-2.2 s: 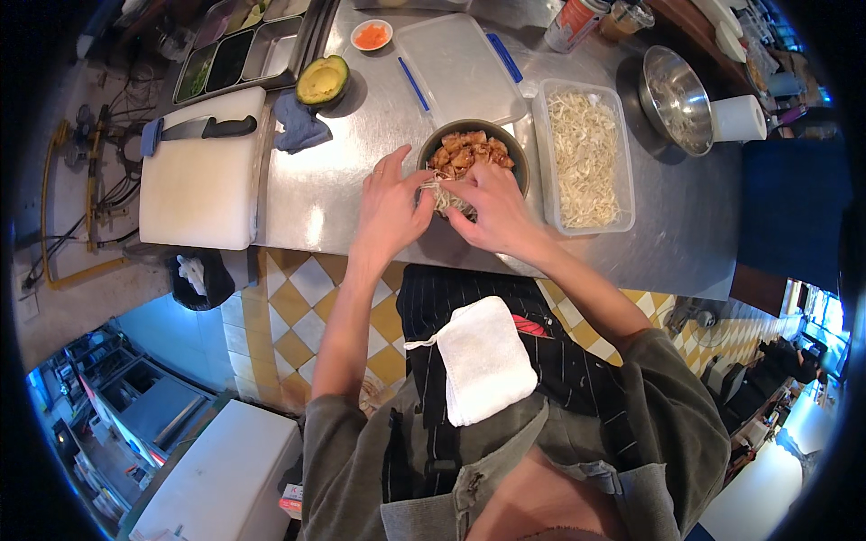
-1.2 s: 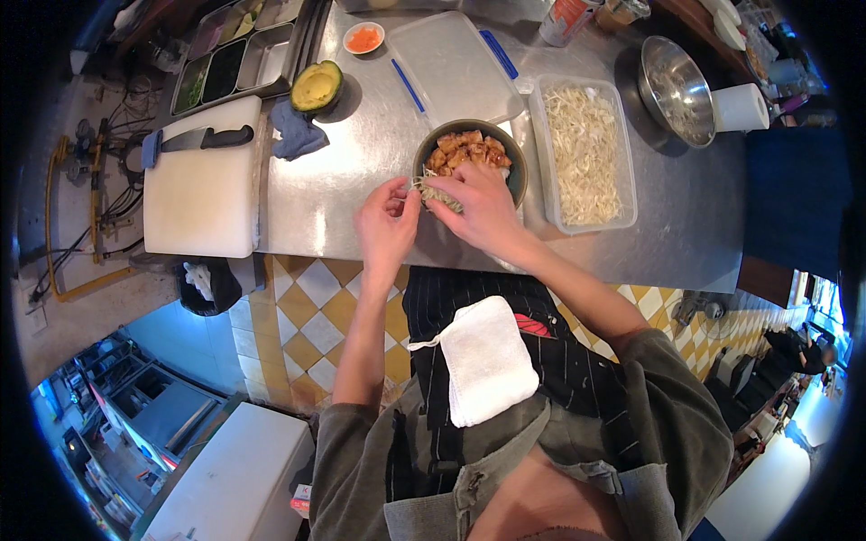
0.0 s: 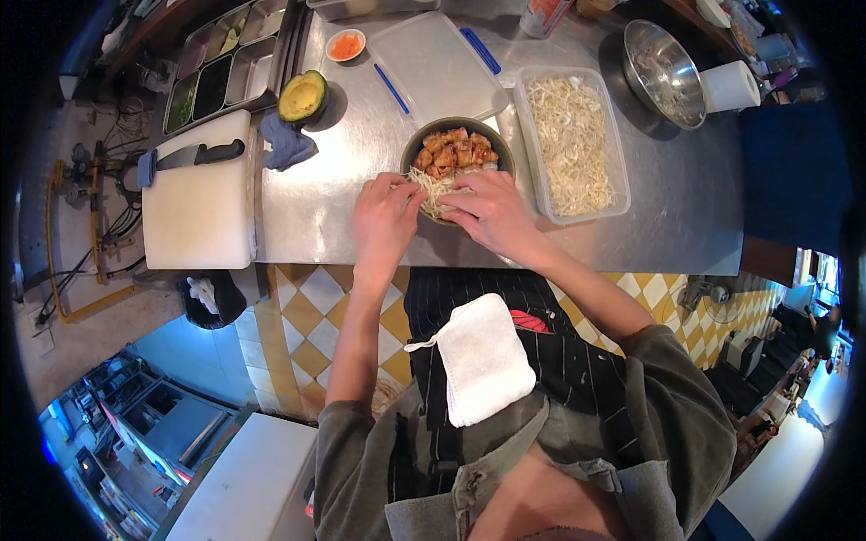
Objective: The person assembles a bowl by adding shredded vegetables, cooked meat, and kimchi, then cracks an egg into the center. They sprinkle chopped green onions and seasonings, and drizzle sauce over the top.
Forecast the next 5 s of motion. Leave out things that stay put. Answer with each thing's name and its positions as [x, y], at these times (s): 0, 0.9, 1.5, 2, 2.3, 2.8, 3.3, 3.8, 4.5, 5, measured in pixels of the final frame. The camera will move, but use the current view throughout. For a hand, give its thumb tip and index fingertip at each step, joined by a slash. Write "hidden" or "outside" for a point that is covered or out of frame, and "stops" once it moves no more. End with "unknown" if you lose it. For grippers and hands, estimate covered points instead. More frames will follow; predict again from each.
pinch of bean sprouts: hidden hidden hidden hidden hidden hidden [546, 131] [565, 118] [460, 180] [453, 188]
left hand: [420, 197]/[413, 188] [444, 213]/[438, 206] [419, 198]/[415, 189] [439, 215]/[429, 200] [447, 209]/[432, 205] [457, 229]/[454, 220] [454, 225]/[447, 218] [463, 222]/[450, 216] [439, 208]/[417, 183] [442, 199]/[424, 185]
right hand: [454, 213]/[451, 202] [480, 202]/[468, 183] [464, 205]/[460, 198] [463, 200]/[458, 189] [475, 203]/[473, 194] [469, 202]/[466, 194] [550, 139]/[541, 123] [566, 125]/[569, 109] [479, 187]/[472, 172] [466, 194]/[460, 180]

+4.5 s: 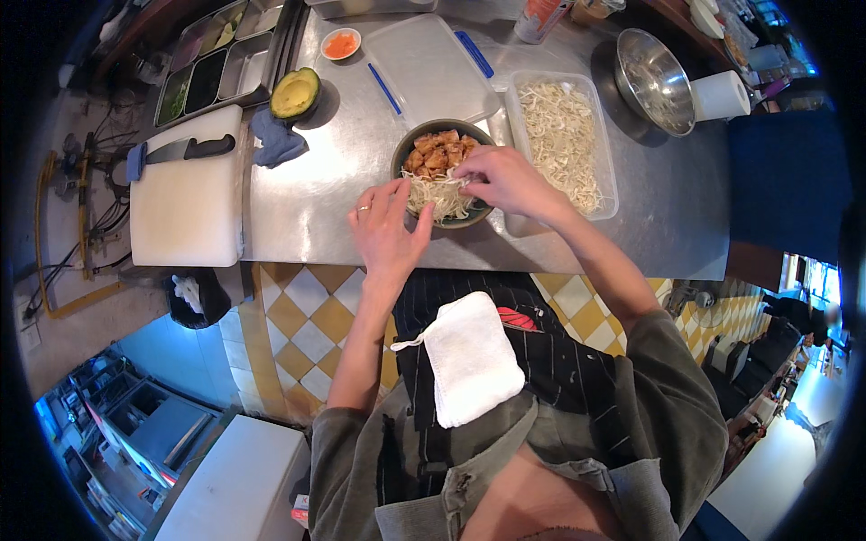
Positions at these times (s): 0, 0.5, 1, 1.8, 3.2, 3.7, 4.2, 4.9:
clear plastic lid with blue clips: [428, 72] [428, 72] [428, 72] [428, 72] [418, 0] [560, 140] [589, 197] [587, 219]
clear plastic tub of bean sprouts: [562, 143] [562, 143] [562, 143] [562, 143] [562, 143] [562, 143] [595, 207] [588, 229]
left hand: [428, 209]/[408, 183] [432, 200]/[415, 185] [429, 197]/[412, 179] [420, 204]/[410, 188] [379, 67]/[364, 54] [524, 153]/[497, 134] [545, 191]/[532, 180] [545, 215]/[540, 198]
right hand: [469, 188]/[462, 173] [456, 196]/[450, 181] [468, 200]/[461, 189] [475, 204]/[467, 185] [493, 1]/outside [591, 123]/[592, 118] [622, 197]/[624, 188] [608, 246]/[607, 229]

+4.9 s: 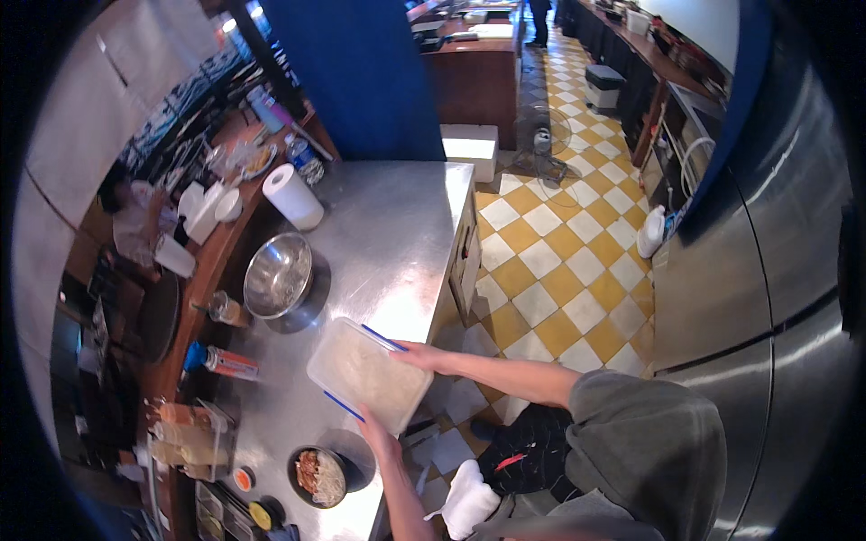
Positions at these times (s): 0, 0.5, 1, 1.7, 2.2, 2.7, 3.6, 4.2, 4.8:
clear plastic lid with blue clips: [369, 375] [574, 372] [692, 420] [717, 403] hidden hidden hidden hidden hidden
clear plastic tub of bean sprouts: [372, 380] [580, 376] [695, 423] [718, 403] hidden hidden hidden hidden hidden
tall stainless steel fridge door: [785, 176] [785, 176] [815, 215] [805, 195] [697, 77] [694, 64] hidden hidden hidden
low stainless steel fridge door: hidden hidden hidden hidden hidden hidden [403, 515] [402, 510] [466, 458]
left hand: [362, 411]/[359, 403] [557, 395]/[526, 367] [799, 295]/[812, 293] [765, 275]/[780, 268] [670, 166]/[662, 147] [677, 177]/[669, 164] [402, 519]/[403, 529] outside [412, 491]/[412, 485]
right hand: [390, 360]/[387, 348] [603, 412]/[592, 388] [689, 463]/[686, 448] [718, 457]/[712, 444] unknown

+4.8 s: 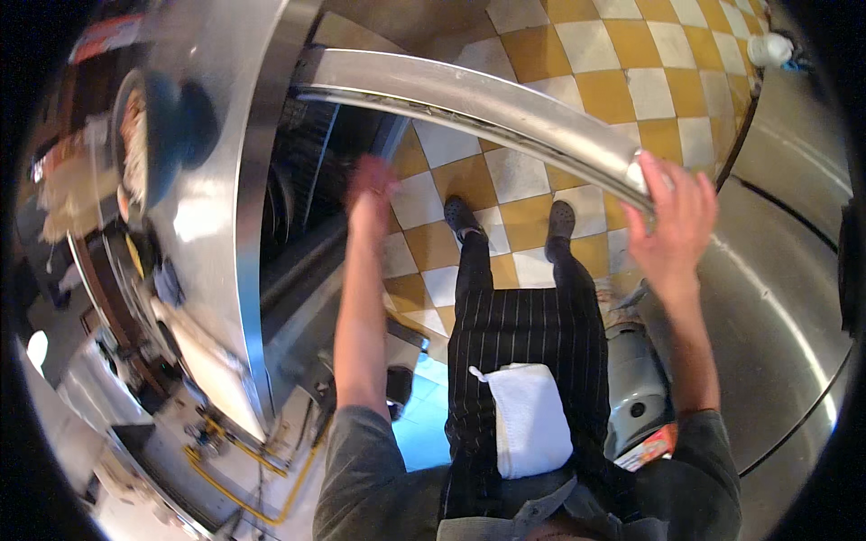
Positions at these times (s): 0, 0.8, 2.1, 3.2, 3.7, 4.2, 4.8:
low stainless steel fridge door: [480, 108] [509, 96] [523, 133] stops
long clear condiment caddy with hinged lid: hidden hidden [394, 204] [430, 297] [357, 387] [226, 4] outside
left hand: [370, 170]/[376, 160] [276, 96]/[288, 86] [384, 222]/[384, 217] [405, 354]/[418, 316] [335, 466]/[333, 380] [135, 117]/[219, 54] [160, 9]/[177, 14]
right hand: [634, 204]/[648, 156] [659, 204]/[681, 168] [361, 137]/[378, 123] [459, 355]/[458, 304] [432, 469]/[419, 456] outside unknown

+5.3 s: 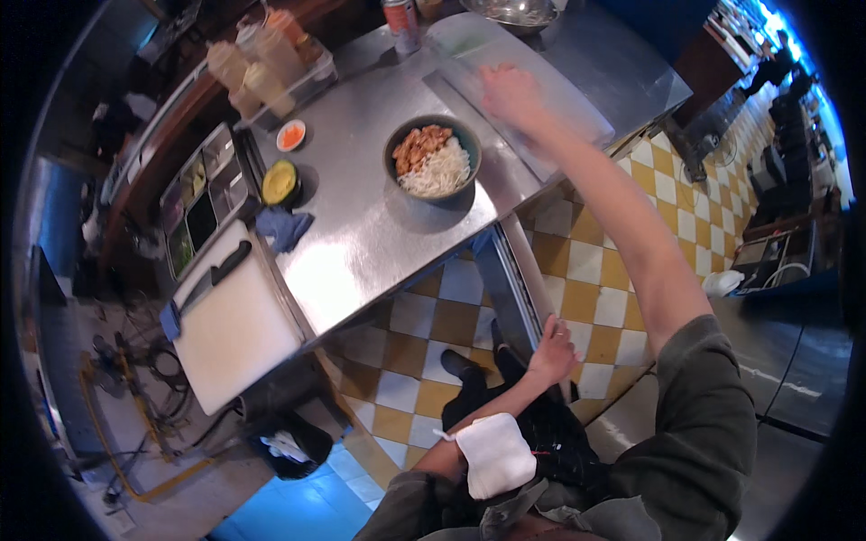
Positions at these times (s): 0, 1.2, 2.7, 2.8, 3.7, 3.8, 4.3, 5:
long clear condiment caddy with hinged lid: [507, 101] [512, 84] stops
pair of black chopsticks: hidden hidden [136, 175] [134, 176] [188, 312] [197, 301] [655, 131] [642, 137]
left hand: [577, 355]/[564, 346] [395, 374]/[379, 363] [196, 342]/[191, 338] [196, 341]/[192, 338] [172, 315]/[186, 294] [188, 298]/[204, 276] [403, 230]/[406, 217] [558, 165]/[517, 150]
right hand: [494, 96]/[494, 76] [397, 18]/[386, 4] [133, 162]/[133, 158] [131, 161]/[131, 158] [185, 304]/[189, 304] [193, 298]/[198, 298] [651, 119]/[655, 128] [640, 119]/[641, 136]

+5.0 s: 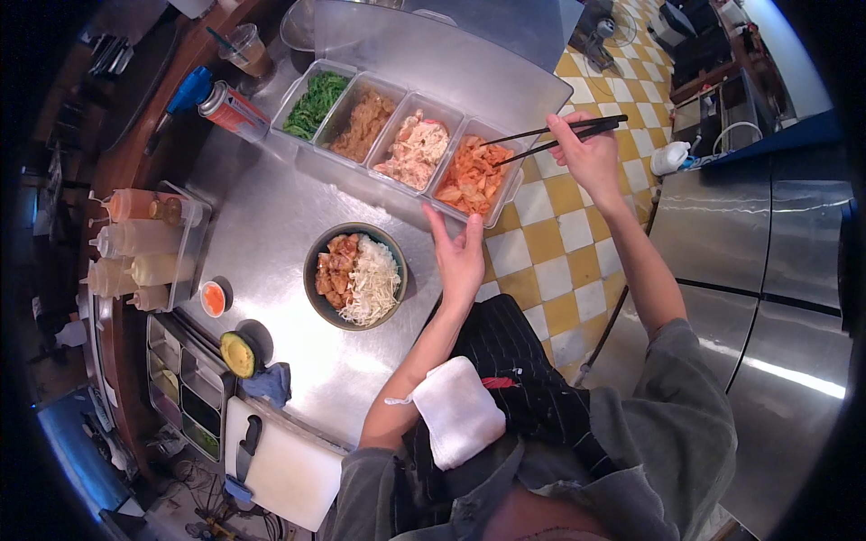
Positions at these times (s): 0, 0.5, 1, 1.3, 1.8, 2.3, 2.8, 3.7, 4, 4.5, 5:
pair of black chopsticks: [558, 137] [545, 154] [542, 160] [549, 157] [552, 156] [561, 151] [563, 154] [551, 152] [489, 204] [454, 244] [445, 260]
portion of kimchi: hidden hidden hidden hidden hidden [488, 153] [491, 152] [469, 165] [411, 228] [377, 251] [358, 265]
left hand: [476, 215]/[425, 205] [481, 220]/[426, 201] [464, 293]/[455, 274] [352, 333]/[339, 320] [367, 318]/[337, 295] [358, 315]/[336, 299] [359, 313]/[342, 295] [369, 311]/[348, 293] stops
right hand: [549, 117]/[556, 132] [544, 136]/[545, 146] [543, 142]/[542, 150] [552, 143]/[551, 150] [564, 140]/[559, 147] [572, 136]/[569, 144] [574, 141]/[571, 148] [571, 134]/[567, 146] [505, 179]/[505, 189] [436, 231]/[450, 238] [419, 253]/[430, 256]

